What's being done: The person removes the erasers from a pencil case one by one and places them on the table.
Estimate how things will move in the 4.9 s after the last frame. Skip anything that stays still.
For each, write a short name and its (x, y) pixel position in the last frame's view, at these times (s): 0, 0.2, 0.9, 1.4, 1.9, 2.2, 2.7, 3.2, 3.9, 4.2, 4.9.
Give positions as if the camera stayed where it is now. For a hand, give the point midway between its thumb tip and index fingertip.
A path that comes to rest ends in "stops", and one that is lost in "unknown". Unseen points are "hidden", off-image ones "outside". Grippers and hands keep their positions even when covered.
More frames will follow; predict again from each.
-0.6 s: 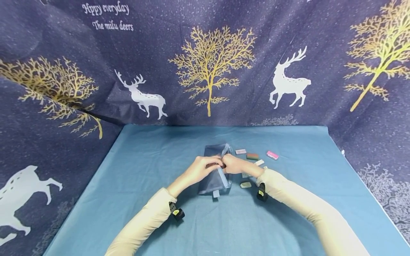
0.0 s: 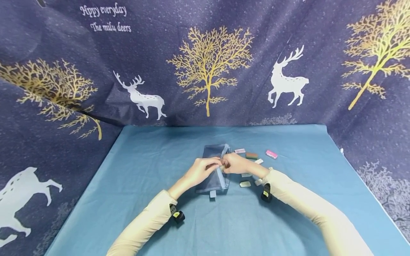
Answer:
tan rectangular eraser: (222, 166) (223, 167) (228, 166) (231, 165) (235, 165) (236, 165) (237, 165) (243, 165) (251, 166) (253, 166) (255, 166)
right hand: (222, 170) (223, 168) (229, 168) (233, 166) (237, 166) (237, 166) (239, 167) (244, 166) (252, 167) (253, 167) (255, 168)

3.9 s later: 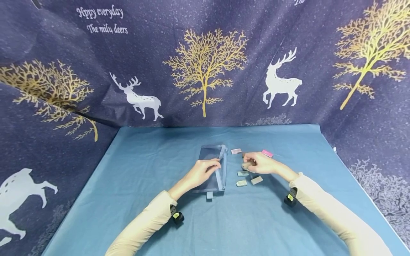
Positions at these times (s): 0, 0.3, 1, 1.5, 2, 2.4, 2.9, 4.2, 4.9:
tan rectangular eraser: (247, 165) (249, 165) (251, 166) (254, 166) (258, 168) (260, 169) (261, 170) (268, 177) (269, 180)
right hand: (248, 166) (249, 167) (251, 168) (256, 169) (260, 170) (262, 171) (264, 173) (270, 179) (271, 181)

